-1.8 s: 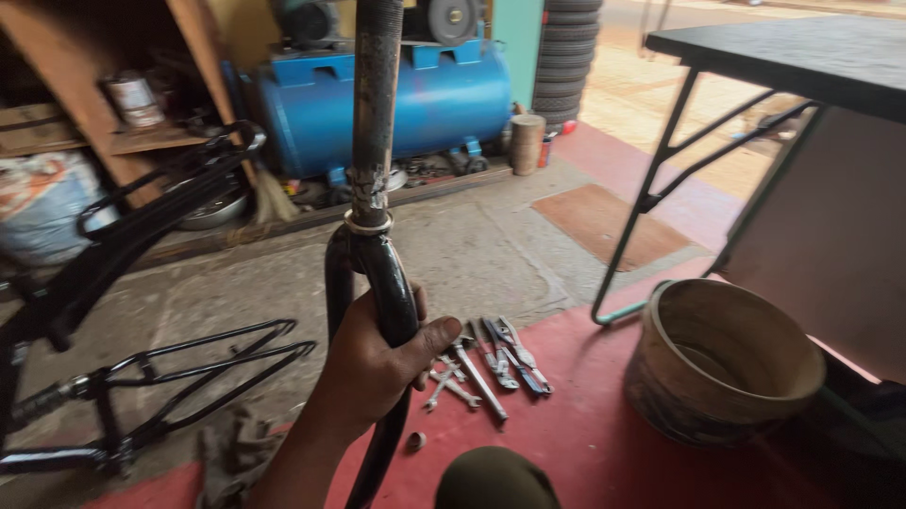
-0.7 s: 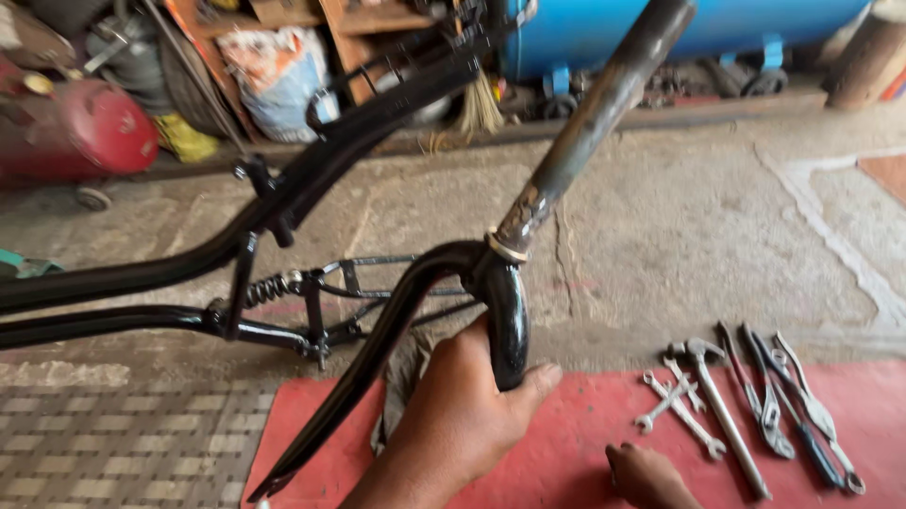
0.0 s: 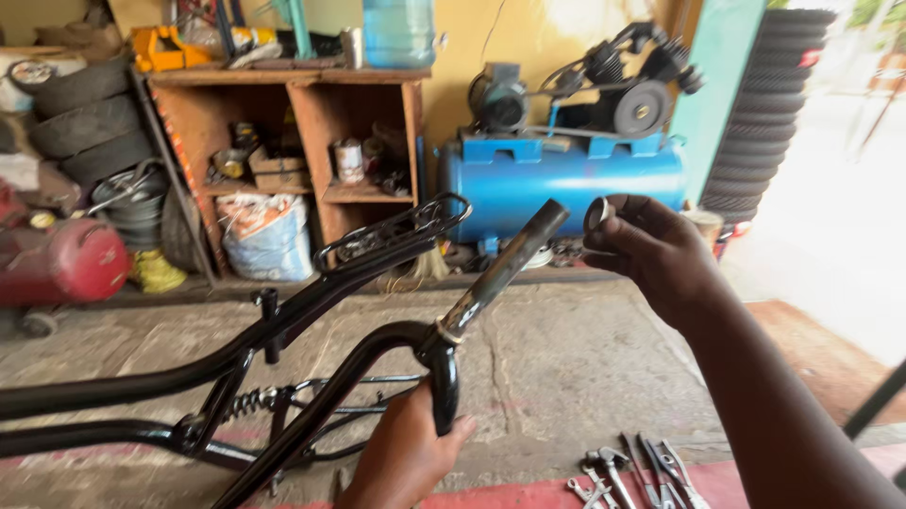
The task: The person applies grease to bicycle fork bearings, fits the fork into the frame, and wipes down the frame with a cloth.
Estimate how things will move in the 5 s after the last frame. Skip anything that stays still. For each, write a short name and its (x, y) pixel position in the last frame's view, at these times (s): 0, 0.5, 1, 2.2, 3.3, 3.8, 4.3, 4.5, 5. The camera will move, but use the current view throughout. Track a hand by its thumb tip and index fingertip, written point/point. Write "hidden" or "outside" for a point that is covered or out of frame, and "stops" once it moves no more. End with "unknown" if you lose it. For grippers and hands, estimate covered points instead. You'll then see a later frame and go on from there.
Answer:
black bicycle fork: (437, 346) (453, 345) (470, 344) (471, 339) (493, 350) (507, 335) (521, 324) (526, 327) (545, 306)
metal bearing cup ring: (596, 215) (615, 181) (629, 170) (440, 331) (472, 335) (521, 313) (617, 309) (641, 312) (628, 285)
left hand: (471, 423)/(446, 400) (489, 434)/(465, 428) (505, 438)/(483, 419) (530, 436)/(503, 430) (478, 479)/(500, 455) (472, 300)/(484, 306) (540, 266)/(535, 262) (538, 265)/(545, 250) (531, 238)/(539, 230)
right hand: (613, 221)/(601, 210) (635, 196)/(611, 159) (651, 177)/(626, 142) (490, 335)/(481, 257) (530, 377)/(512, 355) (561, 376)/(553, 374) (581, 369)/(571, 362) (587, 367)/(575, 362) (578, 370)/(604, 357)

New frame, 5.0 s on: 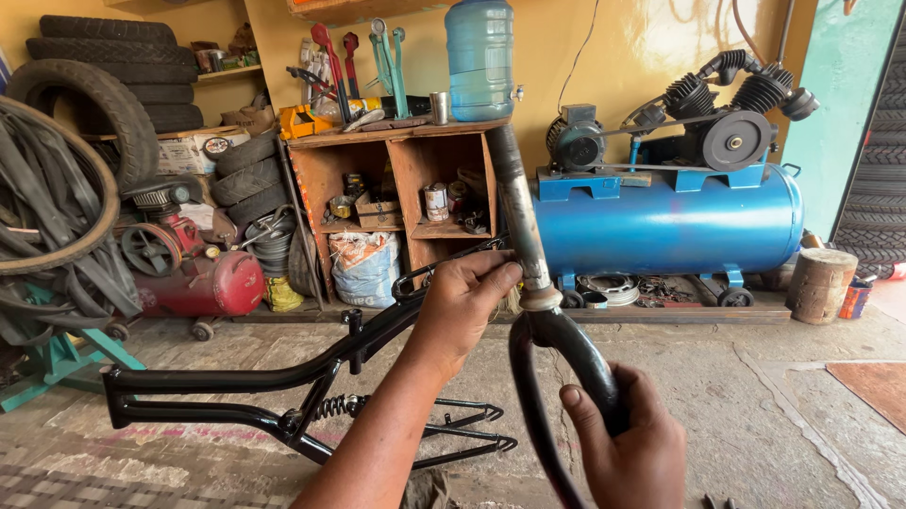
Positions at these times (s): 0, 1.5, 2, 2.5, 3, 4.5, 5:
black bicycle fork: (545, 327) (594, 311) (604, 310) (596, 306) (594, 312) (558, 393) (531, 397)
metal bearing cup ring: (539, 298) (608, 260) (618, 280) (610, 278) (601, 281) (467, 232) (399, 231)
left hand: (519, 267)/(531, 261) (599, 270)/(602, 263) (607, 281)/(601, 282) (585, 262)/(604, 276) (582, 331)/(582, 328) (479, 242)/(502, 248) (400, 236)/(432, 231)
right hand: (567, 383)/(601, 377) (598, 381)/(633, 370) (605, 377)/(638, 366) (616, 370)/(635, 369) (644, 359)/(621, 353) (605, 407)/(612, 404) (572, 406)/(586, 408)

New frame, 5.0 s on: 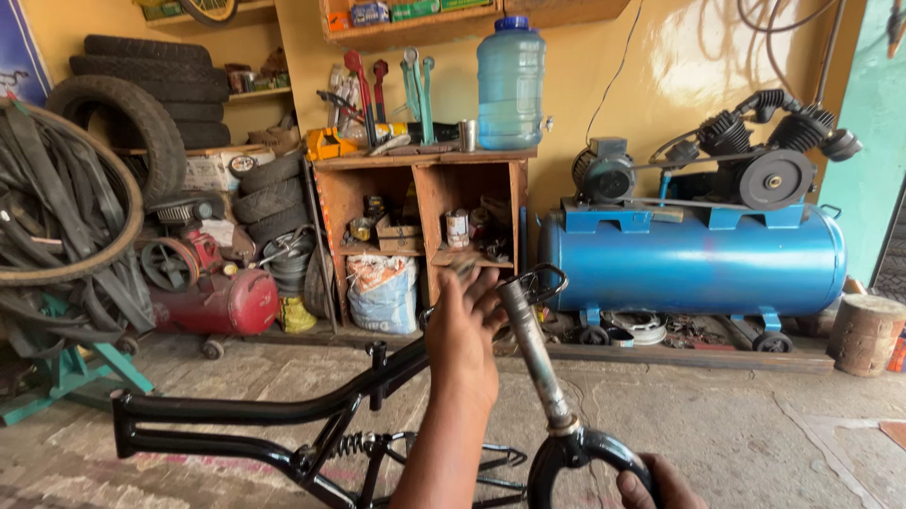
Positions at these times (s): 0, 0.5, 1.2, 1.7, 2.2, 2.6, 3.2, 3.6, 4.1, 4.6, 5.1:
black bicycle fork: (571, 448) (616, 465) outside outside outside outside outside outside outside outside (498, 467)
metal bearing cup ring: (464, 269) (573, 469) outside outside outside stops
left hand: (451, 271)/(483, 267) (555, 457)/(573, 463) (614, 488)/outside outside/(605, 488) outside outside outside outside outside outside (529, 479)/(505, 446)
right hand: (619, 462)/(631, 465) (611, 501)/(624, 475) (632, 504)/(636, 486) outside outside outside unknown

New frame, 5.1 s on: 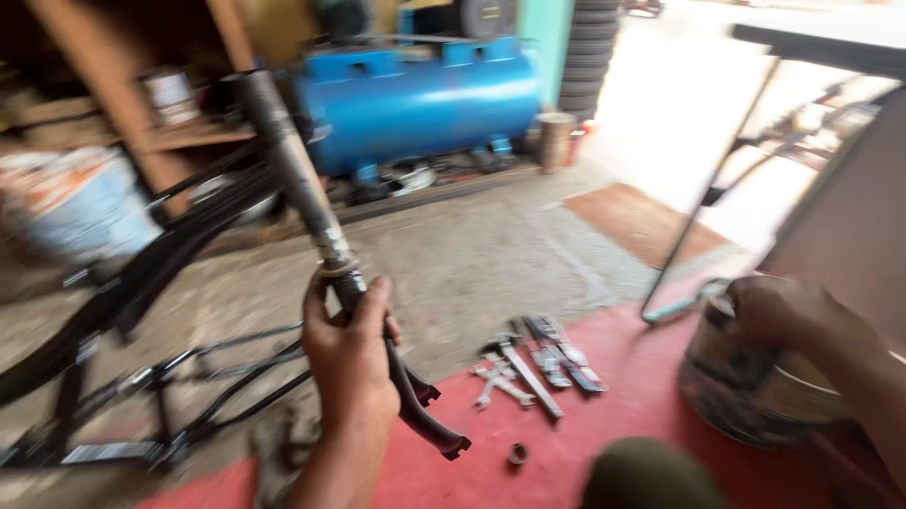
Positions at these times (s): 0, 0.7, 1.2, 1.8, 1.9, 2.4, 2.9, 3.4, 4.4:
black bicycle fork: (347, 287) (292, 296) (364, 292) (373, 308) (377, 308) (376, 316) (361, 328) (328, 328) (358, 297)
dark blue grease tub: (719, 312) (408, 364) (415, 341) (423, 331) stops
round dark blue tub lid: (715, 393) (414, 346) (422, 334) (472, 330) stops
left hand: (383, 284)/(347, 266) (322, 286)/(300, 280) (390, 293)/(367, 283) (390, 314)/(378, 323) (392, 314)/(382, 323) (390, 323)/(373, 334) (380, 322)/(321, 296) (306, 260)/(296, 269) (352, 240)/(342, 236)
right hand: (723, 343)/(747, 321) (420, 379)/(426, 364) (435, 372)/(434, 361) (486, 342)/(500, 331) (471, 341)/(479, 322) (436, 379)/(434, 376) (409, 330)/(412, 312) (377, 316)/(376, 301) (377, 311)/(365, 287)

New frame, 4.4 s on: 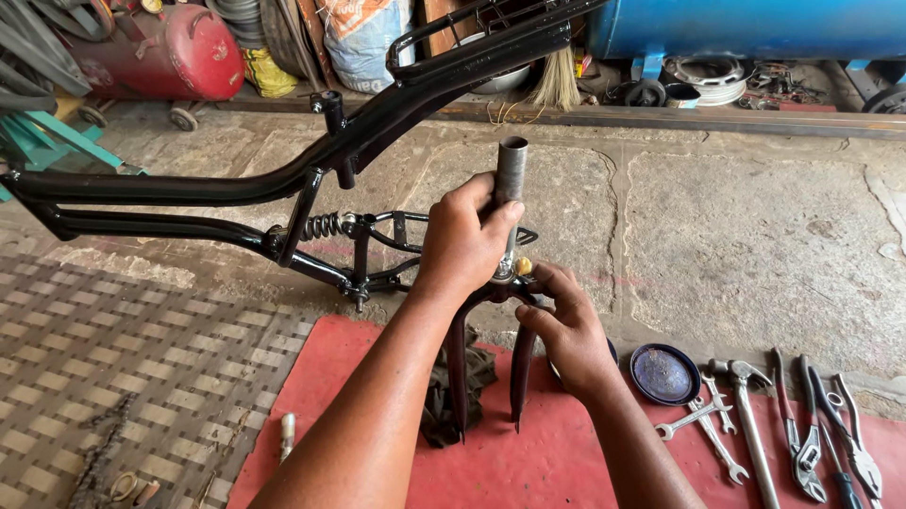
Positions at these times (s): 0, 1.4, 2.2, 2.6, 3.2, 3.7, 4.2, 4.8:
left hand: (522, 206)/(512, 193) (523, 205)/(490, 197) (519, 206)/(493, 209) (519, 211)/(500, 211) (513, 200)/(474, 202) (497, 206)/(483, 200) (512, 206)/(491, 199) (495, 203)/(467, 203)
right hand: (521, 312)/(521, 269) (528, 321)/(541, 246) (532, 313)/(526, 268) (536, 307)/(544, 252) (537, 305)/(548, 251) (521, 319)/(537, 250) (526, 303)/(548, 235) (542, 309)/(520, 257)

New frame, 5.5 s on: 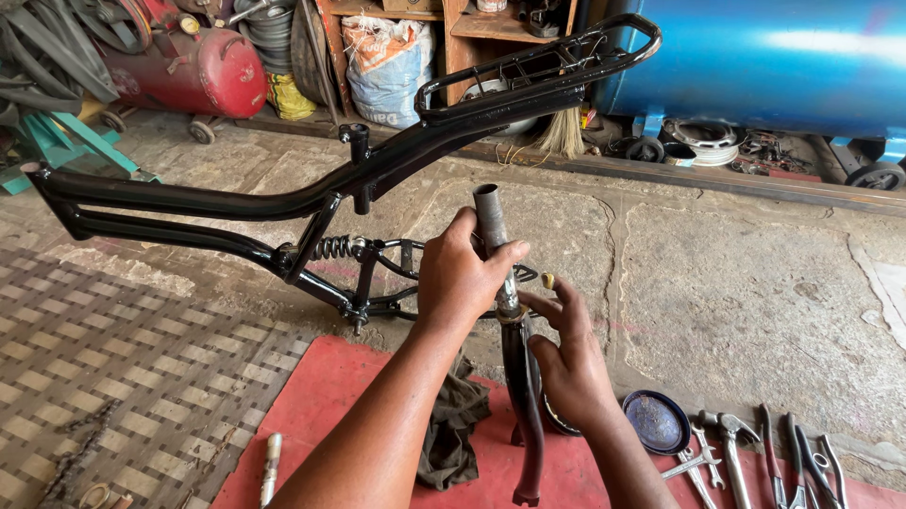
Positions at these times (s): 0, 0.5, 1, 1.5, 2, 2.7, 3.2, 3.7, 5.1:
black bicycle fork: (512, 327) (510, 320) (476, 298) (365, 255) (367, 239) (366, 232) (372, 243) stops
left hand: (524, 247)/(491, 240) (522, 245)/(483, 243) (480, 214)/(447, 211) (374, 175)/(345, 175) (374, 167)/(350, 164) (375, 162)/(342, 159) (533, 244)/(506, 220) (669, 316)/(644, 294) (542, 176)/(572, 233)
right hand: (542, 344)/(555, 279) (553, 338)/(554, 291) (576, 309)/(604, 262) (584, 289)/(601, 255) (568, 292)/(585, 275) (566, 295)/(582, 278) (639, 384)/(673, 362) outside (603, 307)/(715, 151)

